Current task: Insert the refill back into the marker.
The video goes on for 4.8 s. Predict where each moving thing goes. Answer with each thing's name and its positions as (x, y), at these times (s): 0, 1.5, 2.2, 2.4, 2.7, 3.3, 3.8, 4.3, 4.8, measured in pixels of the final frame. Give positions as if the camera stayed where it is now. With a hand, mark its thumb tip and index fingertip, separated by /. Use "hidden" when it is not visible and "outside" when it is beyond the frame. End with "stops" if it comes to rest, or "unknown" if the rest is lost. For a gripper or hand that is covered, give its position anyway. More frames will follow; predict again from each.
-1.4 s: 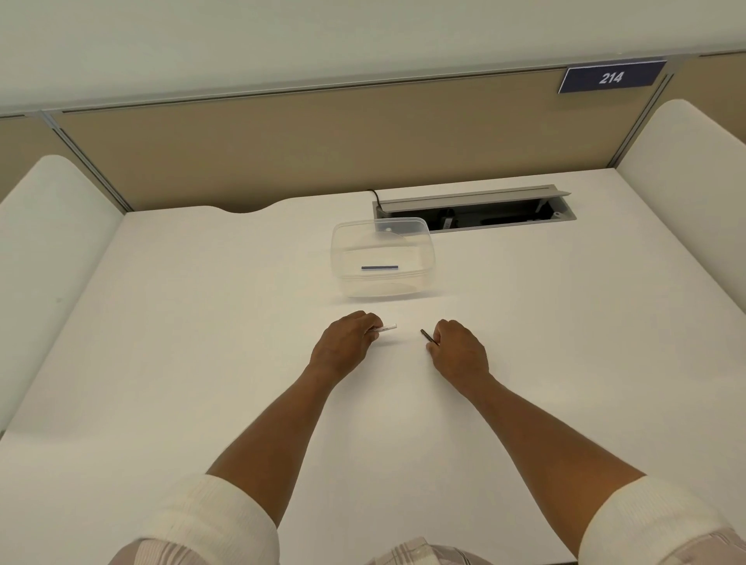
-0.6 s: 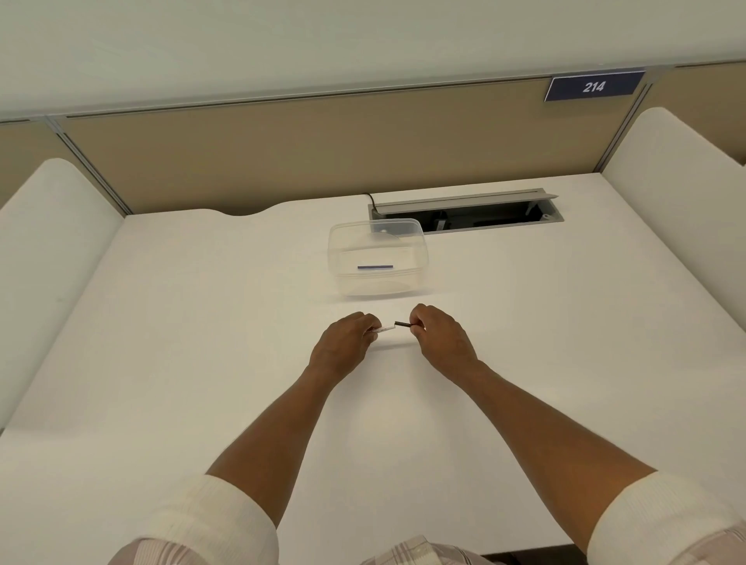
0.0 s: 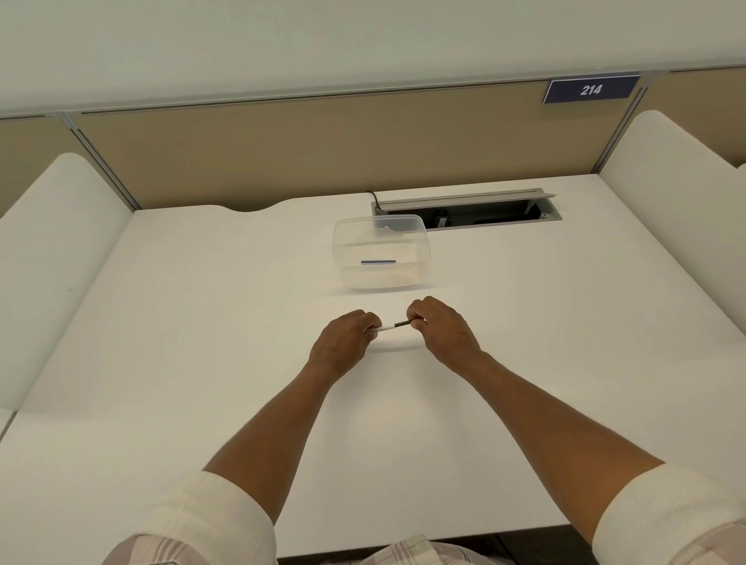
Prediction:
white marker with black cap: (368, 331) (372, 323) (376, 324) (377, 325) (382, 326) (395, 324) (398, 324) (401, 321) (405, 315)
left hand: (371, 331)/(376, 331) (388, 319)/(389, 321) (391, 323)/(393, 328) (392, 322)/(393, 328) (400, 323)/(397, 324) (413, 325)/(414, 328) (418, 324)/(415, 326) (421, 322)/(417, 320) (423, 318)/(420, 315)
right hand: (421, 323)/(416, 325) (415, 317)/(414, 321) (416, 308)/(423, 321) (419, 309)/(424, 324) (424, 308)/(430, 328) (437, 316)/(446, 328) (439, 312)/(445, 329) (444, 305)/(452, 330) (447, 303)/(454, 319)

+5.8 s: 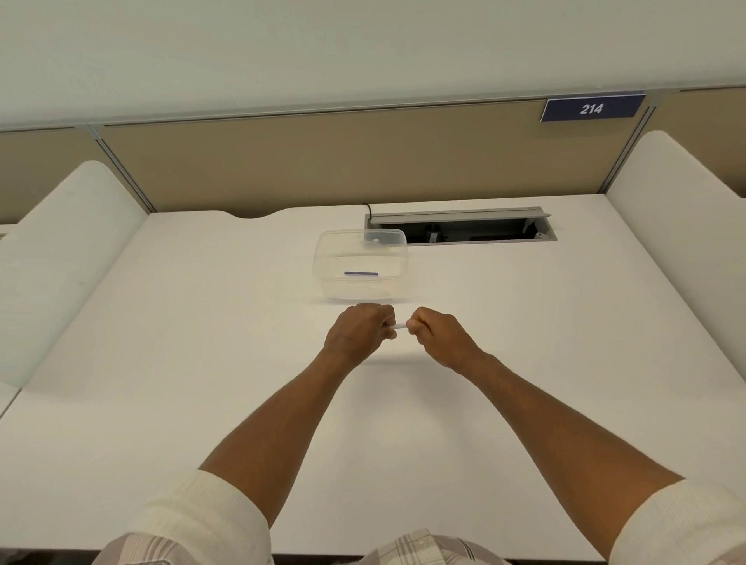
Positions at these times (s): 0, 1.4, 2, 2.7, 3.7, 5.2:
white marker with black cap: (371, 328) (368, 329) (366, 332) (370, 334) (392, 350) (401, 354)
left hand: (392, 333)/(385, 330) (387, 331)/(380, 328) (384, 334)/(379, 331) (383, 341)/(379, 334) (381, 340)/(377, 314) (390, 341)/(398, 323)
right hand: (413, 322)/(418, 338) (409, 326)/(413, 338) (409, 327)/(411, 344) (404, 344)/(400, 357) (404, 381)/(411, 386) (398, 386)/(404, 375)

